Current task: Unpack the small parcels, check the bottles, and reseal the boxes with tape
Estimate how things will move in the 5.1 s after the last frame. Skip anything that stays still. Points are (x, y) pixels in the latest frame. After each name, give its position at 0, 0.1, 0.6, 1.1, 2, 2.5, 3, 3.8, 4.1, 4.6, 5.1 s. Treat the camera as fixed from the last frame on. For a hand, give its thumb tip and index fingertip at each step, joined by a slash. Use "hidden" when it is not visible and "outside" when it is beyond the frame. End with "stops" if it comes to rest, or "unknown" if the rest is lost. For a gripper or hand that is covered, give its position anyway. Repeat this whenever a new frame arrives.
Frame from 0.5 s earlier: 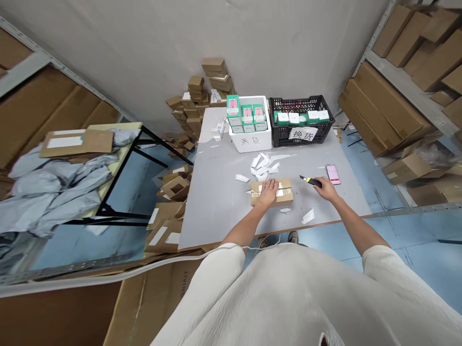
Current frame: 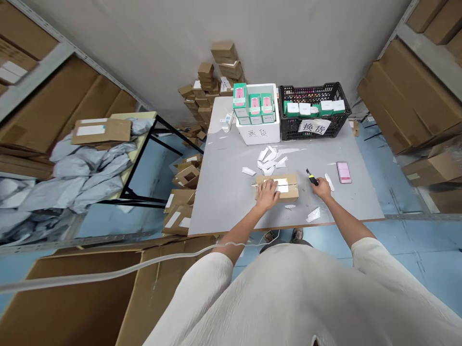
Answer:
black and yellow utility knife: (313, 179) (313, 180) (312, 182) (309, 186) (300, 199) stops
left hand: (278, 191)/(277, 181) (275, 194)/(274, 185) (272, 198)/(273, 189) (272, 194)/(271, 185) (272, 196)/(273, 197) (271, 203)/(271, 197) (271, 204)/(279, 193) (267, 199)/(266, 174) (268, 200)/(267, 173) (268, 202)/(267, 174) (271, 204)/(267, 176)
right hand: (311, 183)/(313, 180) (310, 184)/(313, 181) (310, 189)/(315, 185) (294, 185)/(291, 176) (296, 183)/(294, 177) (296, 171)/(296, 171) (292, 174)/(292, 169) (290, 185)/(289, 171) (299, 180)/(296, 165) (307, 184)/(303, 176) (282, 196)/(279, 191)

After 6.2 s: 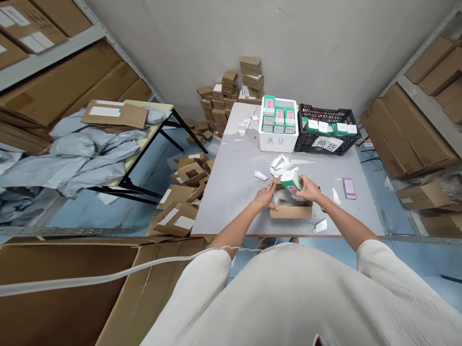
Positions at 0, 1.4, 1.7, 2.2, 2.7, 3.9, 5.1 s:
small brown cardboard parcel: (292, 201) (288, 198) (286, 194) (275, 180) (268, 169) (262, 166) (262, 166)
green and white product box: (291, 181) hidden (319, 192) (319, 192) (319, 192) (317, 191) (302, 199)
left hand: (278, 210)/(277, 182) (273, 211)/(272, 183) (274, 207)/(270, 188) (263, 192)/(262, 181) (257, 181)/(256, 171) (297, 193)/(301, 188) (297, 205)/(298, 192)

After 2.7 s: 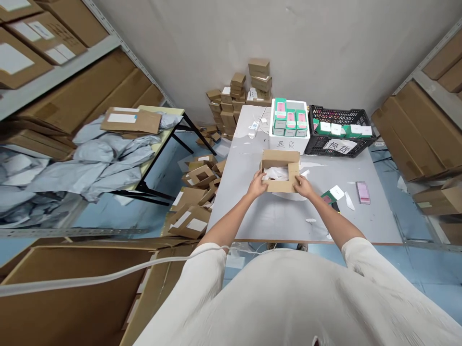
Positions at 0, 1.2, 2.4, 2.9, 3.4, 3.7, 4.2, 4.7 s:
green and white product box: (333, 197) (329, 195) (315, 203) stops
left hand: (267, 185)/(266, 174) (308, 197)/(313, 191) (308, 209)/(309, 195) (308, 208)/(309, 194) (309, 210)/(308, 191) (310, 210)/(311, 193) (307, 208)/(312, 198) (307, 207)/(308, 200)
right hand: (294, 185)/(294, 176) (326, 196)/(331, 187) (316, 204)/(311, 196) (315, 205)/(310, 197) (319, 189)/(316, 185) (310, 200)/(310, 191) (320, 197)/(315, 194) (312, 200)/(312, 200)

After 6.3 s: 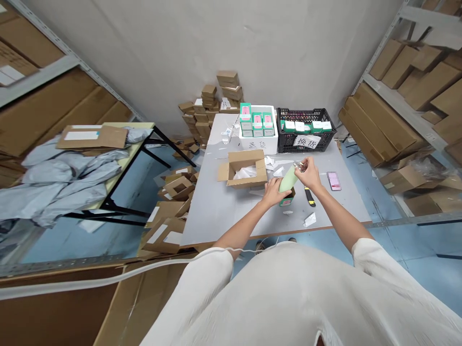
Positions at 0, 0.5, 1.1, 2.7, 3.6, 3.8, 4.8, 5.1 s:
light green bottle: (289, 178) (285, 180) (283, 184) (280, 180) (280, 179) (279, 179) (282, 179) (294, 174)
left hand: (290, 193)/(285, 179) (287, 187)/(283, 178) (286, 189)/(279, 179) (279, 178)/(277, 175) (284, 180)/(278, 176) (287, 185)/(279, 176) (280, 193)/(276, 176) (284, 197)/(286, 187)
right hand: (295, 169)/(301, 163) (290, 178)/(285, 174) (287, 187)/(287, 181) (286, 185)/(284, 178) (289, 180)/(286, 174) (287, 182)/(287, 173) (281, 176)/(286, 160) (294, 171)/(300, 157)

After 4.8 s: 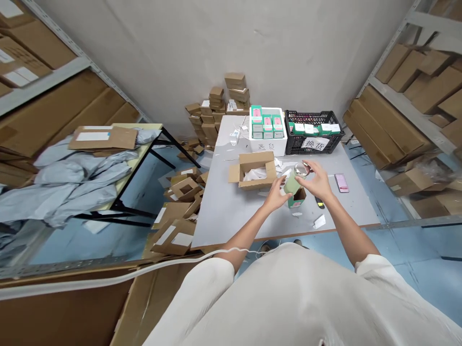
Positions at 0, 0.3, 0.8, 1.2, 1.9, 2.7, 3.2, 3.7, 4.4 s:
green and white product box: (297, 198) (298, 196) (296, 198) (296, 196) (296, 196) (297, 196) (297, 196) (297, 191) (283, 167)
light green bottle: (295, 180) (307, 175) (301, 188) (296, 193) (296, 195) hidden hidden hidden hidden
left hand: (291, 194)/(287, 177) (294, 197)/(296, 188) (290, 199)/(292, 194) (288, 199)/(291, 194) (289, 193)/(286, 190) (292, 200)/(292, 194) (295, 204)/(294, 196) (291, 189)/(288, 182) (283, 172)/(275, 160)
right hand: (295, 177)/(299, 161) (307, 172)/(313, 158) (302, 187)/(304, 174) (297, 198)/(296, 186) (305, 190)/(305, 187) (301, 199)/(297, 194) (301, 203)/(296, 196) (300, 201)/(303, 195) (287, 180)/(295, 179)

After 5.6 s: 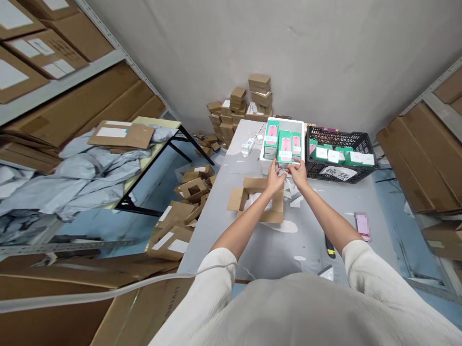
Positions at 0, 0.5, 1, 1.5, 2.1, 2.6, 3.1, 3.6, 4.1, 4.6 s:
small brown cardboard parcel: (260, 200) (260, 200) (264, 200) (264, 197) (255, 197) (194, 197) stops
green and white product box: (285, 149) (286, 137) (286, 137) (286, 137) (286, 137) (286, 137) hidden hidden hidden hidden
left hand: (286, 173)/(276, 157) (275, 178)/(272, 166) (253, 193)/(249, 183) (233, 195)/(235, 195) (235, 205)/(239, 206) (170, 225)/(171, 221) (145, 278)/(144, 273) outside/(97, 335) outside outside
right hand: (287, 165)/(291, 161) (284, 163)/(287, 157) (286, 188)/(287, 183) (285, 199)/(284, 198) (271, 198)/(271, 199) (212, 194)/(215, 192) (180, 228)/(186, 222) (123, 293)/(133, 283) (104, 315)/(107, 310) (123, 315)/(123, 313)

